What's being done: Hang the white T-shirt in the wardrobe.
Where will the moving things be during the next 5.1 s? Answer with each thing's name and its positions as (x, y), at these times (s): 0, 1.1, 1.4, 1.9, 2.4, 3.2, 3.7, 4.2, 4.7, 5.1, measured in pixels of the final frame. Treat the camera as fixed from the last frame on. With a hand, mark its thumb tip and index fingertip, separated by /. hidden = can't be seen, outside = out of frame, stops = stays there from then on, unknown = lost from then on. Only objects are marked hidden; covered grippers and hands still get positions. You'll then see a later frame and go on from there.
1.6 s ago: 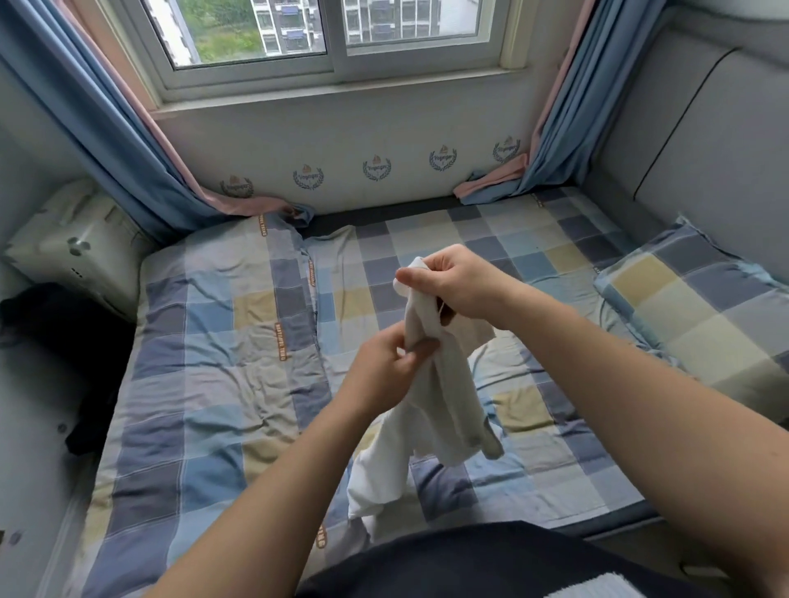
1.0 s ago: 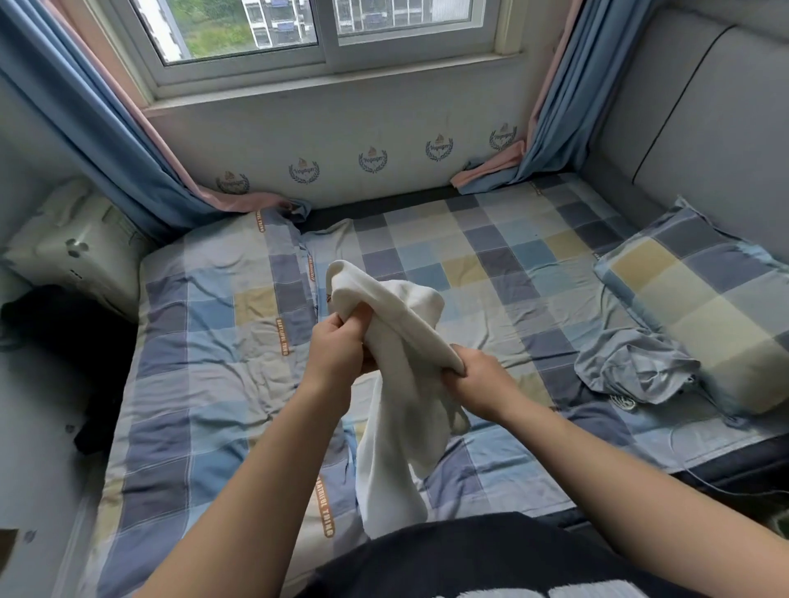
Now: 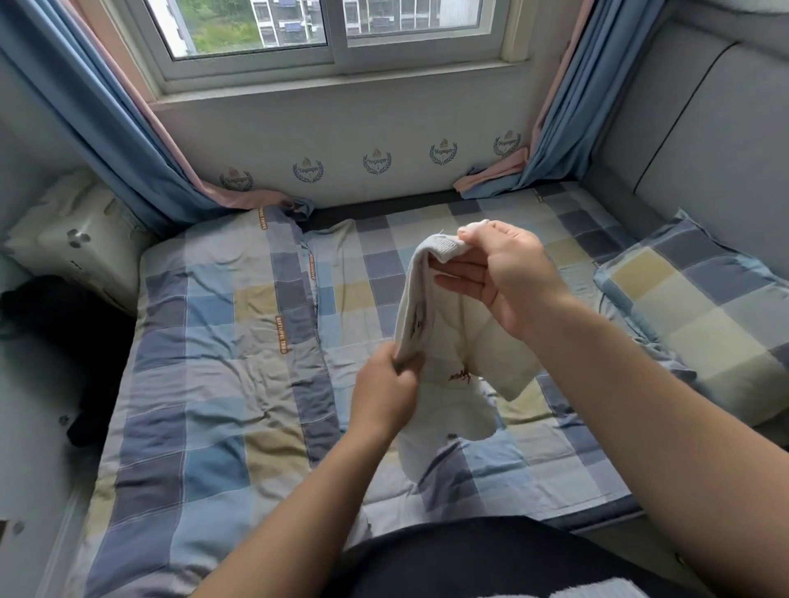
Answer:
white T-shirt with red lettering: (450, 358) (322, 489) (355, 593) outside hidden hidden hidden hidden hidden hidden
left hand: (422, 356)/(415, 360) (326, 420)/(328, 422) (363, 487)/(378, 504) outside unknown
right hand: (459, 234)/(456, 237) (391, 484)/(403, 503) outside unknown

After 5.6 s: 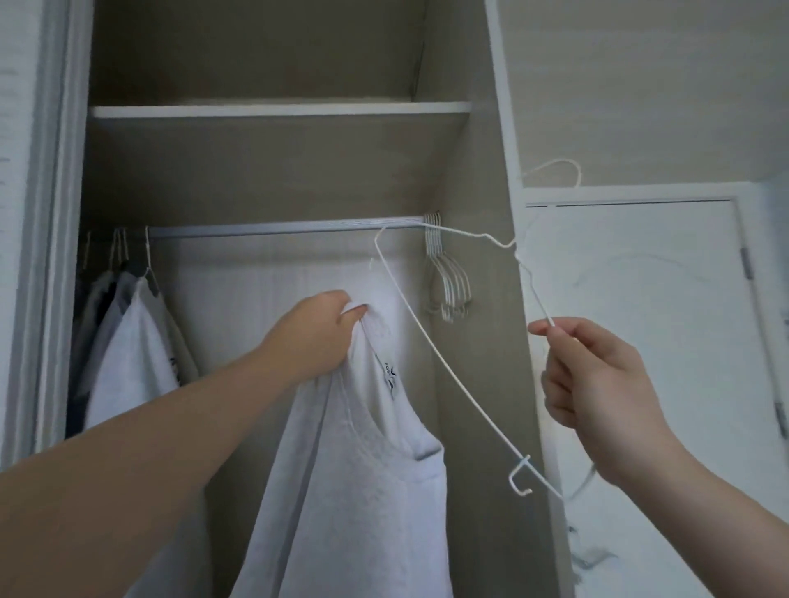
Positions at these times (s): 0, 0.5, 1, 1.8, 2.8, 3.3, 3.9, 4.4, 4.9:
white T-shirt with red lettering: (351, 481) outside hidden hidden hidden hidden hidden hidden hidden
white wire hanger: (493, 333) outside hidden hidden hidden hidden hidden hidden hidden
left hand: (356, 303)/(336, 328) (523, 393)/(494, 427) outside unknown
right hand: (550, 332)/(533, 338) outside unknown

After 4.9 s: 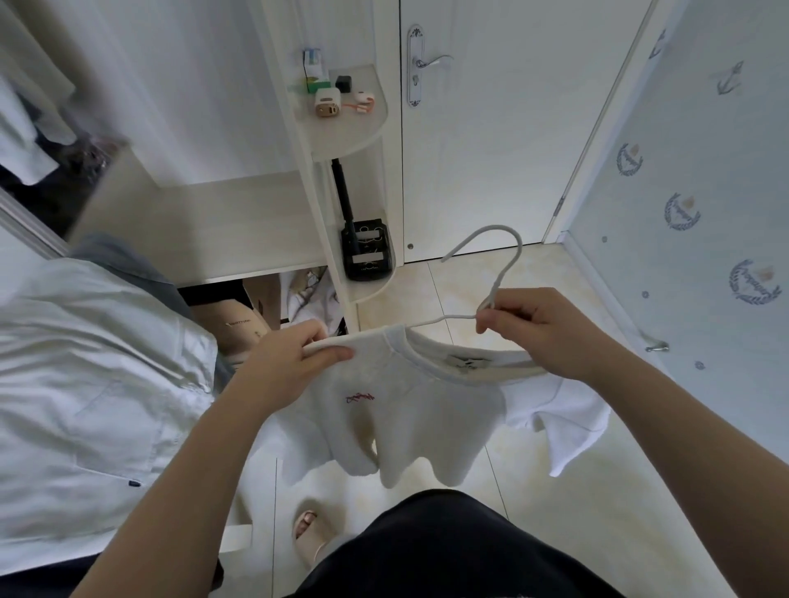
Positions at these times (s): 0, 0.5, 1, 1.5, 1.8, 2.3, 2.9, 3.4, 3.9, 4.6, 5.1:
white T-shirt with red lettering: (419, 407) (406, 404) (414, 405) (384, 376) (385, 367) (375, 359) (262, 250) (119, 68) outside outside outside
white wire hanger: (469, 321) (449, 326) (415, 318) (354, 262) (352, 279) (336, 239) (171, 70) outside outside outside outside
left hand: (350, 350)/(318, 361) (287, 338)/(298, 334) (337, 319)/(341, 322) (277, 285)/(284, 281) (275, 292)/(281, 290) (271, 259)/(277, 259) (164, 93)/(174, 93) outside outside outside outside
right hand: (480, 313)/(482, 335) (462, 325)/(466, 346) (435, 330)/(428, 329) (509, 313)/(527, 331) (514, 285)/(521, 300) (479, 292)/(487, 302) (253, 130)/(275, 151) outside outside outside outside

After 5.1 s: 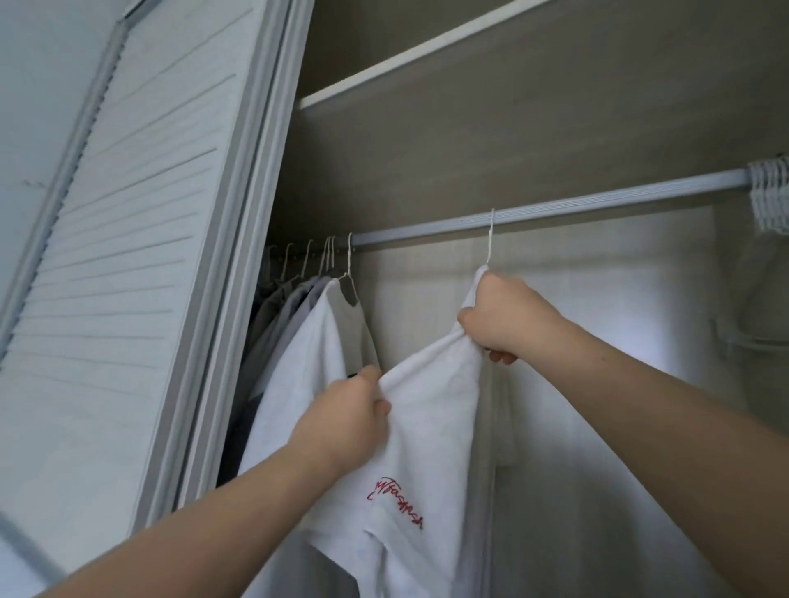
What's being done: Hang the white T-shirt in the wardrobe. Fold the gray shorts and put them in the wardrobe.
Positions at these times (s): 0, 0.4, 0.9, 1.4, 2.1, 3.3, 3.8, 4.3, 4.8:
white T-shirt with red lettering: (419, 462) (373, 461) (338, 443) (342, 467) hidden hidden hidden hidden hidden
white wire hanger: (488, 265) (414, 270) (352, 279) (358, 280) hidden hidden hidden hidden hidden
left hand: (385, 397)/(373, 400) (330, 383)/(318, 383) (295, 400)/(292, 403) (271, 426)/(262, 405) unknown
right hand: (472, 310)/(487, 307) (418, 305)/(418, 303) (348, 312)/(352, 304) (306, 330)/(321, 299) unknown

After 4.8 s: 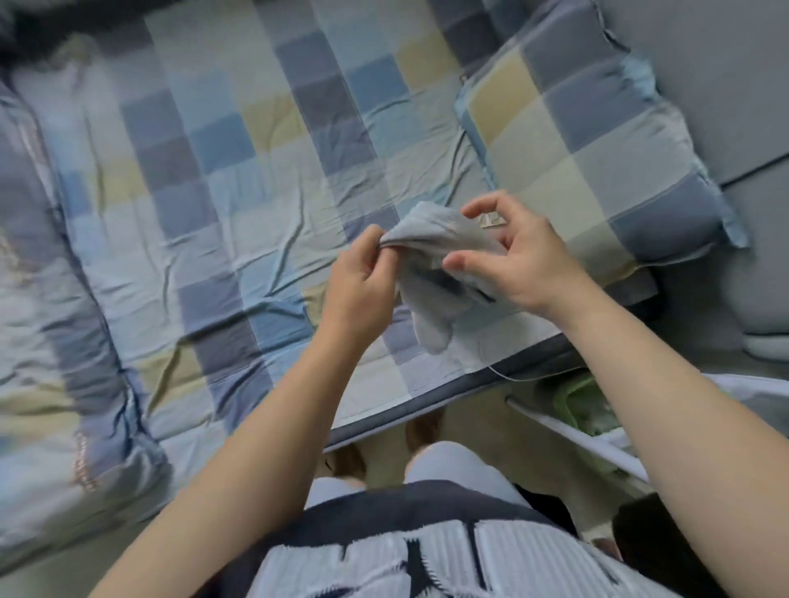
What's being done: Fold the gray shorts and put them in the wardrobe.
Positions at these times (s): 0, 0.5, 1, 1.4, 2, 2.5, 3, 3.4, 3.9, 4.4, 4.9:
gray drawstring shorts: (438, 265) (126, 412) outside (95, 402) outside (9, 509) (23, 400) (15, 473) (1, 468) (95, 408) (117, 416)
left hand: (389, 245)/(393, 265) (9, 284)/(76, 327) outside outside/(2, 430) outside outside outside outside outside outside outside
right hand: (444, 257)/(457, 220) (131, 417)/(187, 387) (64, 392)/(50, 431) outside outside outside outside (138, 388)/(171, 358) outside (229, 290)/(221, 308) (208, 319)/(181, 341)

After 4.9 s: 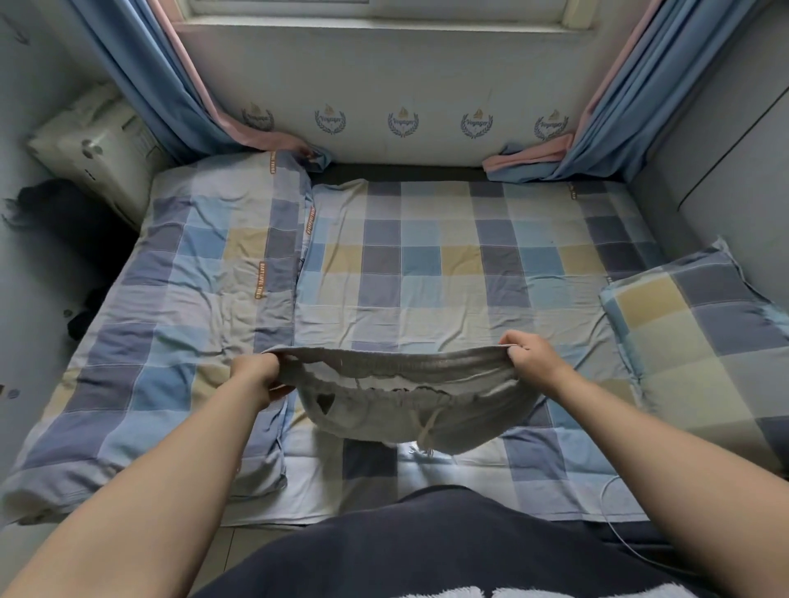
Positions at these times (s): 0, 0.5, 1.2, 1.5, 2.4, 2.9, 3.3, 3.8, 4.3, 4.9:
gray drawstring shorts: (409, 395) (396, 409) (402, 401) (402, 392) (403, 308) (419, 209) (420, 121) (396, 164) (422, 268) (497, 182)
left hand: (274, 367)/(274, 359) (255, 368)/(264, 363) (276, 372)/(276, 367) (275, 349)/(279, 348) (261, 216)/(264, 238) (336, 11)/(356, 29) outside (402, 35)/(419, 4) (381, 182)/(395, 171) (447, 179)/(456, 162)
right hand: (510, 355)/(502, 359) (537, 362)/(537, 363) (539, 354)/(531, 344) (538, 344)/(528, 339) (555, 202)/(559, 214) outside/(499, 13) outside (463, 121)/(433, 20) (485, 213)/(477, 210) (548, 171)/(540, 161)

